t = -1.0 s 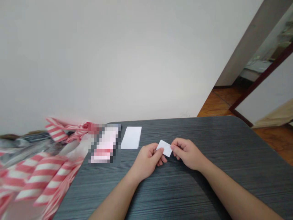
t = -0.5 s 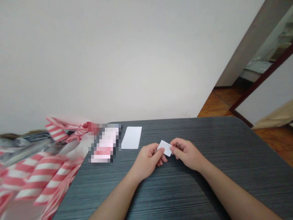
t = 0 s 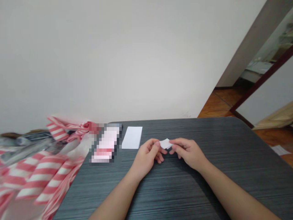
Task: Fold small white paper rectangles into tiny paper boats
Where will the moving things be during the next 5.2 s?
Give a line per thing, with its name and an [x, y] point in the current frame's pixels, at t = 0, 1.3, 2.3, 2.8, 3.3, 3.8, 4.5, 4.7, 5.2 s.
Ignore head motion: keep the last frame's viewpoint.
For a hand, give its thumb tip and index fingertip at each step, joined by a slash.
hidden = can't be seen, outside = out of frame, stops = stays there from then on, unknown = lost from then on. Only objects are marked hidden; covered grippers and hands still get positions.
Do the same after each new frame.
small folded white paper: [165, 144] [166, 149] stops
left hand: [161, 141]/[162, 145] [168, 149]/[166, 153] stops
right hand: [173, 147]/[168, 144] [171, 147]/[172, 151] [171, 150]/[163, 149] [170, 152]/[164, 148] [172, 147]/[172, 154] stops

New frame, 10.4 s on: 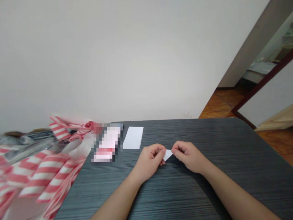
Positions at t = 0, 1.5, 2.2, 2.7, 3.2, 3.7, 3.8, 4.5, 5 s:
left hand: [167, 151]/[168, 155] [166, 151]/[169, 146] [165, 150]/[166, 152] [166, 151]/[165, 152] [168, 153]/[169, 158] [170, 155]/[169, 162] [169, 154]/[167, 163] [166, 150]/[169, 158] [166, 148]/[169, 154]

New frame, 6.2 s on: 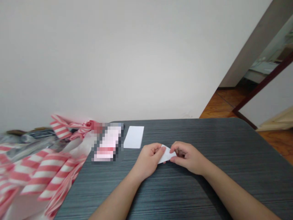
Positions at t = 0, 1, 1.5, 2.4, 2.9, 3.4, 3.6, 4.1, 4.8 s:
small folded white paper: [166, 154] [166, 155] [166, 156] [167, 152] [167, 151] [168, 151] [169, 150] stops
right hand: [171, 160]/[171, 155] [170, 158]/[166, 160] [170, 155]/[169, 160] [170, 152]/[172, 156] [171, 151]/[174, 158] [171, 152]/[174, 159] [172, 151]/[175, 158] [173, 149]/[176, 156] [172, 151]/[174, 156]

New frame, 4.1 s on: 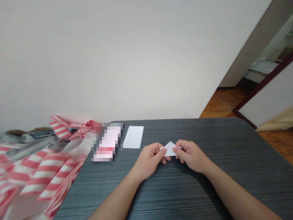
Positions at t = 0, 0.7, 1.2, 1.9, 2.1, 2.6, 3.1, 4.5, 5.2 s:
small folded white paper: [170, 149] [171, 149] [171, 150] [169, 148] [169, 148] [169, 147] [170, 143] [166, 148] [167, 148]
left hand: [168, 150]/[168, 155] [168, 150]/[167, 156] [168, 150]/[168, 157] [166, 148]/[165, 154] [165, 148]/[165, 154] [164, 147]/[165, 153] [162, 144]/[163, 143] [165, 148]/[166, 155] [165, 147]/[168, 147]
right hand: [174, 149]/[177, 156] [173, 151]/[174, 156] [172, 152]/[174, 159] [174, 148]/[176, 158] [174, 148]/[175, 158] [174, 147]/[175, 156] [175, 144]/[174, 151] [173, 150]/[172, 149] [173, 156]/[169, 151]

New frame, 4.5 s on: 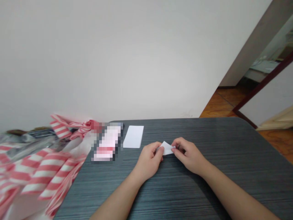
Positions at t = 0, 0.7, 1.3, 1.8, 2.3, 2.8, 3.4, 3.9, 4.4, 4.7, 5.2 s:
left hand: [165, 147]/[167, 155] [166, 146]/[168, 146] [167, 148]/[169, 152] [167, 149]/[170, 151] [167, 148]/[169, 154] [169, 151]/[170, 154] [168, 150]/[170, 157] [168, 151]/[170, 158] [170, 152]/[171, 161] [169, 152]/[170, 162] [169, 152]/[171, 156]
right hand: [173, 150]/[173, 149] [173, 155]/[169, 151] [174, 149]/[173, 154] [174, 148]/[172, 150] [173, 148]/[175, 155] [174, 148]/[176, 156] [172, 150]/[174, 156] [171, 153]/[171, 157] [172, 152]/[173, 158] [171, 153]/[172, 158] [173, 149]/[175, 156]

